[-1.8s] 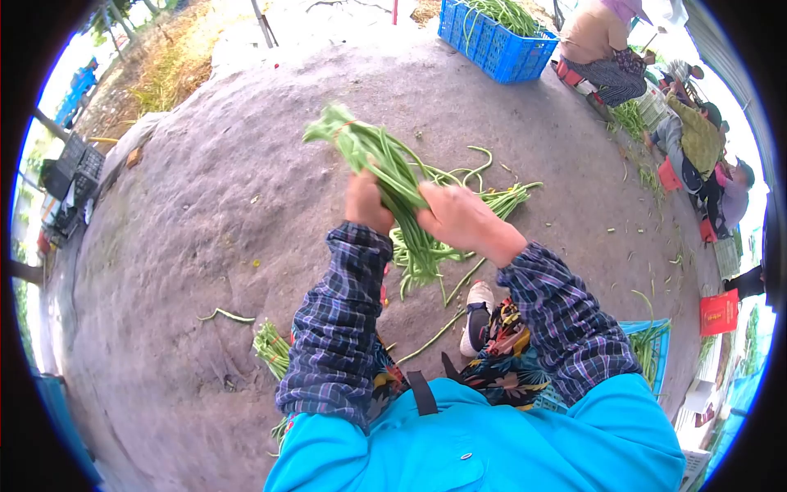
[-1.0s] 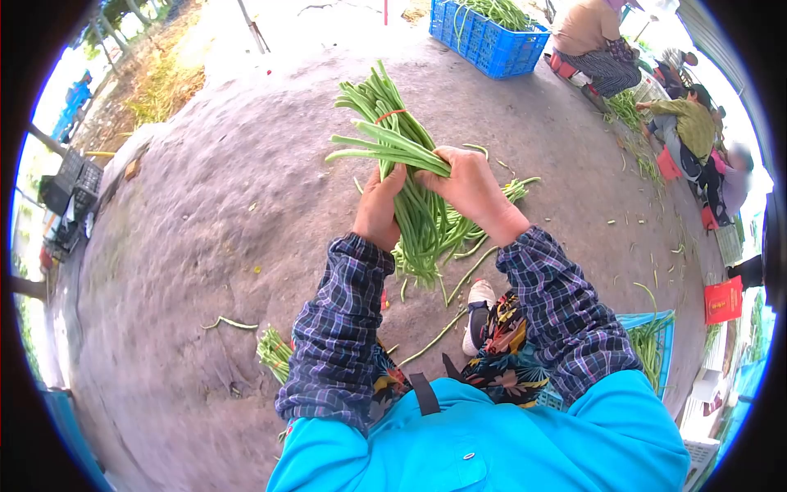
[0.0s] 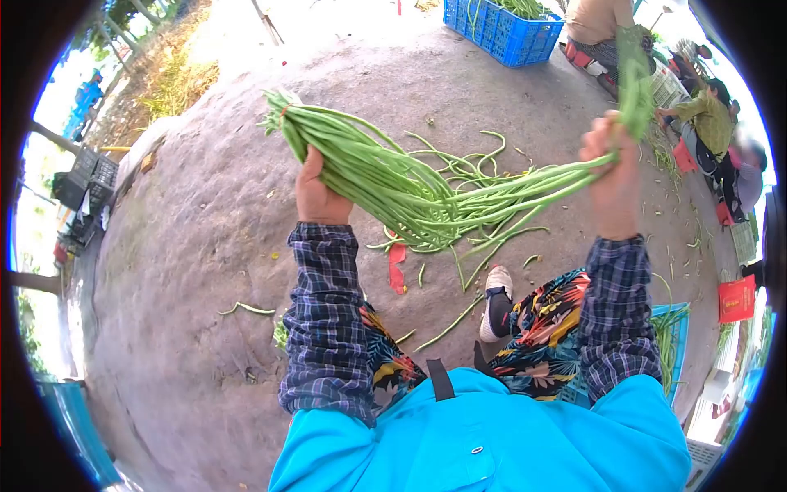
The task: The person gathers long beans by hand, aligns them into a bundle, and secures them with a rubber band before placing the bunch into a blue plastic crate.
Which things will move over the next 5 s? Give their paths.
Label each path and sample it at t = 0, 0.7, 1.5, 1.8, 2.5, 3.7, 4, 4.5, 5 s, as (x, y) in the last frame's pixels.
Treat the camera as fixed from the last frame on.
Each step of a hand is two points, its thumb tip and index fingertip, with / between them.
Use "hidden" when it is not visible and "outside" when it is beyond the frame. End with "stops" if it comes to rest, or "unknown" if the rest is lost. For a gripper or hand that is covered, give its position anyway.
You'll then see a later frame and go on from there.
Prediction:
bundle of long beans with red rubber band: (363, 170) (351, 197) (355, 203) (400, 183) (465, 164) (459, 170) (448, 167) (440, 178) (415, 188)
small handful of long beans: (566, 178) (752, 314) hidden hidden hidden hidden hidden hidden hidden
left hand: (312, 143)/(333, 129) (311, 157)/(324, 127) (325, 173)/(351, 140) (382, 176)/(417, 155) (445, 149)/(465, 148) (482, 190)/(479, 170) (476, 175)/(467, 159) (460, 184)/(453, 167) (395, 149)/(412, 144)

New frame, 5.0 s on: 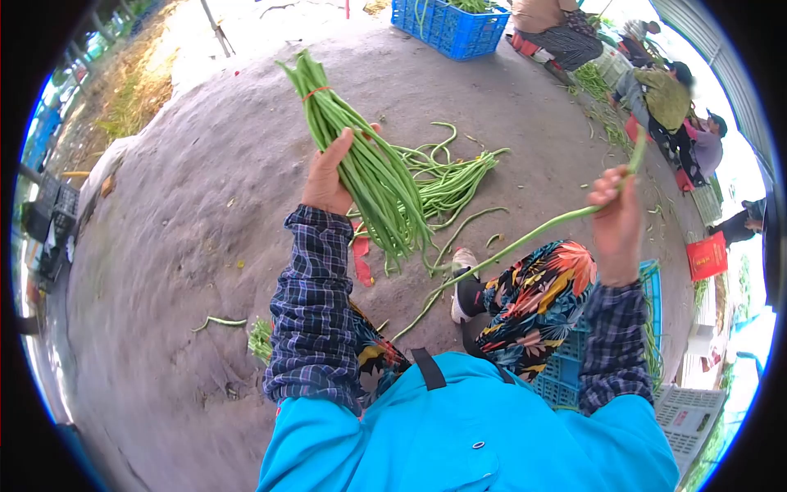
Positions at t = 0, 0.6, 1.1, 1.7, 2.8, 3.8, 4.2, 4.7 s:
bundle of long beans with red rubber band: (366, 166) (358, 160) (416, 158) (470, 146) (448, 168) (432, 166) (430, 154) (433, 162)
left hand: (344, 130)/(361, 125) (335, 133)/(355, 119) (424, 185)/(442, 157) (465, 206)/(411, 124) (467, 191)/(461, 179) (453, 155)/(442, 148) (453, 159)/(433, 142) (456, 173)/(433, 151)

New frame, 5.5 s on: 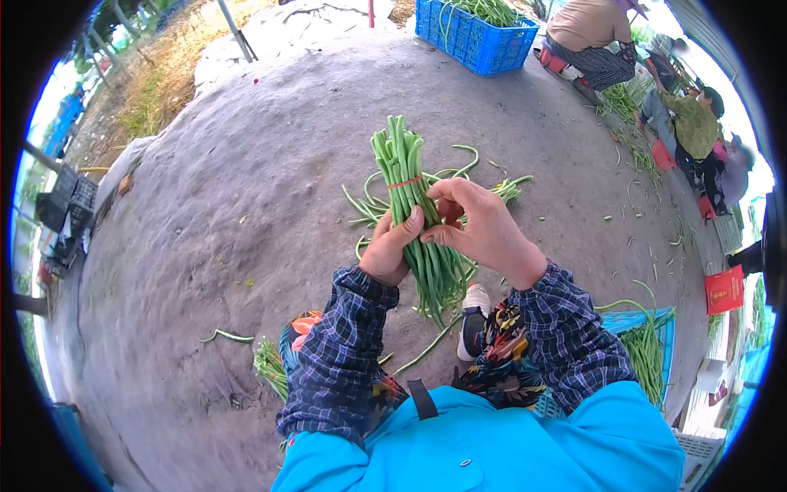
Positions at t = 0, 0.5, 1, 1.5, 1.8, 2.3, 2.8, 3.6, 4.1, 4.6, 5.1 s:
bundle of long beans with red rubber band: (418, 228) (416, 225) (406, 224) (401, 233) (400, 229) (409, 225) (409, 227) (410, 227) (412, 239) (303, 257) (261, 320)
left hand: (415, 209)/(437, 193) (410, 196)/(429, 191) (407, 204)/(413, 190) (378, 195)/(409, 195) (373, 192)/(408, 190) (401, 203)/(414, 188) (398, 209)/(420, 186) (395, 209)/(417, 189) (368, 199)/(416, 182) (226, 225)/(261, 193) (196, 306)/(199, 272)
right hand: (427, 232)/(436, 199) (443, 209)/(438, 187) (422, 215)/(424, 191) (417, 229)/(407, 201) (417, 237)/(409, 213) (429, 219)/(425, 195) (431, 219)/(433, 204) (429, 240)/(436, 227) (486, 178)/(454, 170) (449, 254)/(450, 251) (449, 346)/(456, 344)

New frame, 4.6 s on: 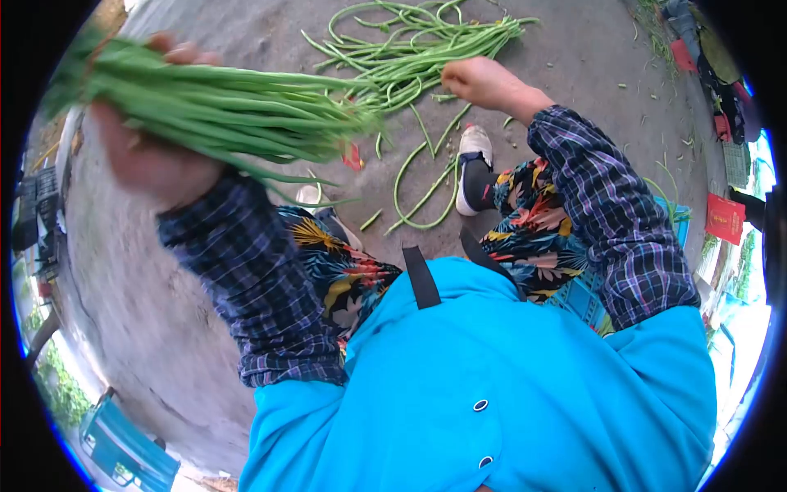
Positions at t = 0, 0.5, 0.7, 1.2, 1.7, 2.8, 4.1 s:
bundle of long beans with red rubber band: (209, 108) (199, 219) (229, 208) (205, 191) (200, 201) (185, 169) (209, 49)
single curled long bean: (401, 212) (401, 212) (405, 214) (402, 197) (536, 7) hidden hidden
single curved long bean: (453, 123) (453, 123) (453, 123) (453, 123) (453, 123) (431, 84) hidden
left hand: (85, 123)/(118, 47) (106, 247)/(108, 197) (119, 224)/(122, 187) (105, 228)/(117, 178) (103, 227)/(122, 177) (116, 188)/(134, 131) (159, 51)/outside
right hand: (448, 83)/(449, 81) (449, 199)/(456, 197) (451, 187)/(460, 187) (447, 150)/(445, 159) (539, 20)/(539, 20) (426, 56)/(424, 59) (260, 20)/outside

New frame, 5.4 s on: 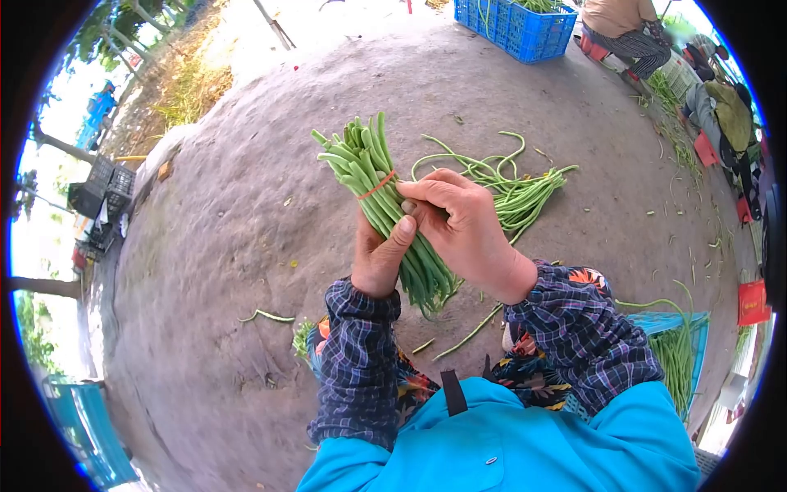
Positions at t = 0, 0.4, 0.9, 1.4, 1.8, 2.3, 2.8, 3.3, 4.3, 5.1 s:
bundle of long beans with red rubber band: (396, 224) (399, 235) (392, 335) (396, 347) (405, 358) (408, 356) (405, 355) (400, 360) (384, 351) (387, 349)
left hand: (409, 219)/(393, 180) (425, 250)/(412, 196) (439, 342)/(407, 286) (397, 348)/(374, 323) (357, 323)/(353, 319) (364, 318)/(357, 315) (364, 333)/(364, 330) (378, 336)/(369, 337) (372, 336)/(364, 336) (381, 337)/(370, 335)
right hand: (418, 207)/(405, 189) (419, 228)/(415, 215) (410, 326)/(409, 311) (383, 324)/(380, 316) (380, 327)/(377, 325) (379, 326)/(378, 323) (375, 326)/(378, 324) (386, 343)/(375, 337) (388, 338)/(370, 325) (373, 324)/(353, 321)

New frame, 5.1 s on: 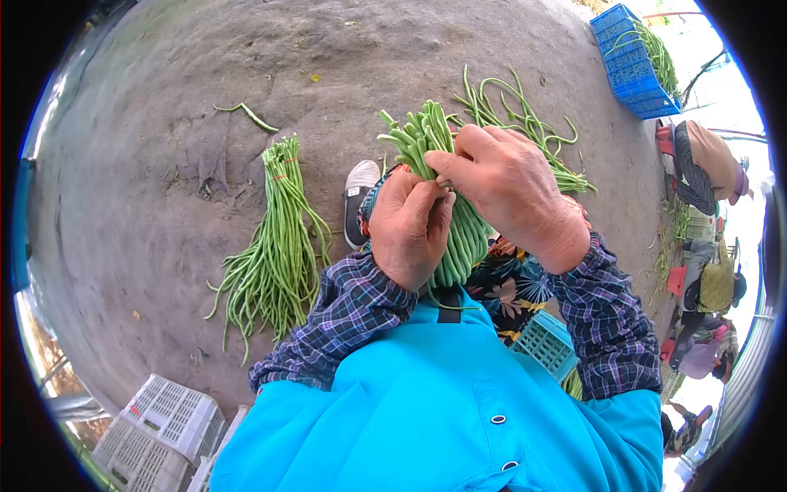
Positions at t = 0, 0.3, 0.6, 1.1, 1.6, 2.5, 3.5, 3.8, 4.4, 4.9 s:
bundle of long beans with red rubber band: (455, 215) (459, 215) (456, 214) (442, 208) (481, 227) (600, 155) (607, 155) (613, 162) (593, 154) (603, 172)
left hand: (446, 199)/(445, 188) (448, 199)/(446, 190) (450, 203)/(448, 190) (434, 218)/(415, 192) (493, 241)/(480, 199) (591, 194)/(591, 168) (584, 173)/(588, 129) (604, 201)/(604, 182) (573, 174)/(573, 151) (589, 203)/(588, 192)
right hand: (460, 179)/(444, 161) (463, 173)/(457, 156) (460, 179)/(458, 165) (437, 131)/(442, 116) (459, 251)/(479, 180) (653, 140)/(614, 103) (657, 137)/(633, 124) (674, 155)/(623, 119) (644, 124)/(630, 118) (642, 159)/(619, 108)

